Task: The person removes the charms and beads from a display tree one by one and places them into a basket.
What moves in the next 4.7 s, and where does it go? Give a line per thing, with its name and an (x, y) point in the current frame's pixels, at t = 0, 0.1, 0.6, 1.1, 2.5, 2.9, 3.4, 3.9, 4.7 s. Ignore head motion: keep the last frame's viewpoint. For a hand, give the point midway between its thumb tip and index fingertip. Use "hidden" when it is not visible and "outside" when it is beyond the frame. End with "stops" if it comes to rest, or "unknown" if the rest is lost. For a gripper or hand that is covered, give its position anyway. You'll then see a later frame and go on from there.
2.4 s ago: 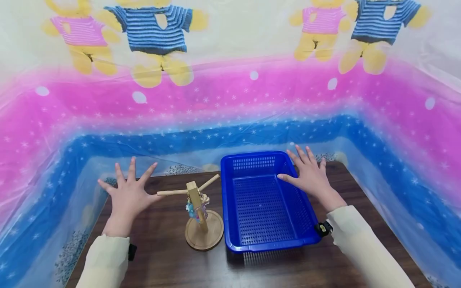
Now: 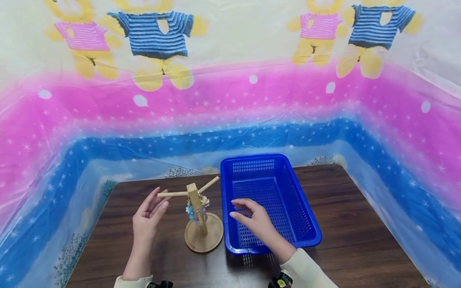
pink bead bracelet: (200, 217) (200, 217) (200, 217) (200, 217) (198, 217) (197, 217) (198, 218) (198, 221) (199, 226)
left hand: (163, 191) (164, 190) (169, 188) stops
right hand: (228, 204) (224, 205) (211, 210) (204, 212) (199, 210) (199, 212) (199, 213) (200, 216) (200, 220)

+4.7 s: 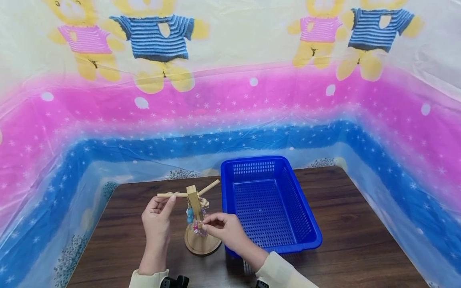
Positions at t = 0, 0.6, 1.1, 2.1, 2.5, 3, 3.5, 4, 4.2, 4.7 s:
pink bead bracelet: (200, 228) (201, 231) (203, 235) (214, 225) (224, 215) (231, 207) (233, 208) (236, 211) (237, 214) (238, 216)
right hand: (200, 222) (199, 223) (201, 226) (212, 216) (221, 206) (227, 198) (230, 200) (231, 202) (232, 204) (235, 207)

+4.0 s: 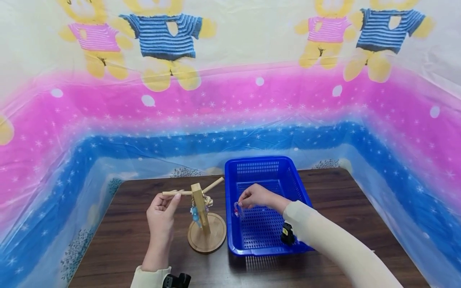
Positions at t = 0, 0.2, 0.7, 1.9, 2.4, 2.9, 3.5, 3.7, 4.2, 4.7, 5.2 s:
pink bead bracelet: (239, 210) (240, 213) (242, 215) (248, 215) stops
right hand: (235, 201) (236, 203) (238, 206) (246, 204) (247, 204) (249, 206) (249, 206) (249, 207) (249, 205) (241, 192) (230, 185)

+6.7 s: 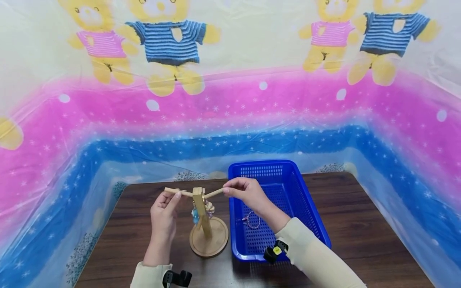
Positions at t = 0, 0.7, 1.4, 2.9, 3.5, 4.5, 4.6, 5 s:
left hand: (178, 189) (181, 181) (189, 176) (176, 195) (181, 202) stops
right hand: (219, 186) (215, 197) (202, 209) (195, 211) (194, 211) (203, 201) stops

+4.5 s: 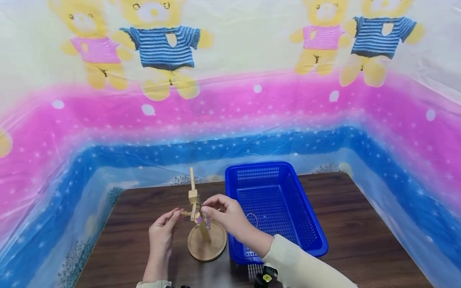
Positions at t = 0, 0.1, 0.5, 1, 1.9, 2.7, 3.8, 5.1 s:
doll charm keychain: (200, 216) (200, 216) (200, 216) (199, 215) (197, 217) (196, 222) (198, 232) (234, 215)
right hand: (200, 204) (202, 204) (202, 202) (197, 202) (196, 203) (196, 209) (198, 218) (231, 202)

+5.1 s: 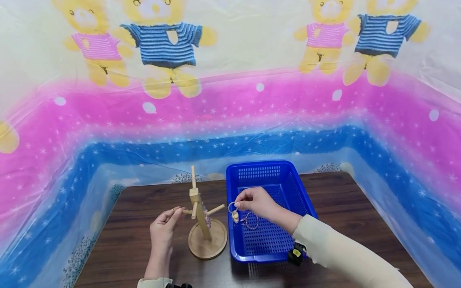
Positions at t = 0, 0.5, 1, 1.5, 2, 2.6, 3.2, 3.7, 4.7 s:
doll charm keychain: (235, 214) (245, 208) (253, 211) stops
right hand: (232, 202) (241, 196) (248, 200) (250, 201) (254, 198) (253, 201) (254, 201) (252, 200) (256, 191)

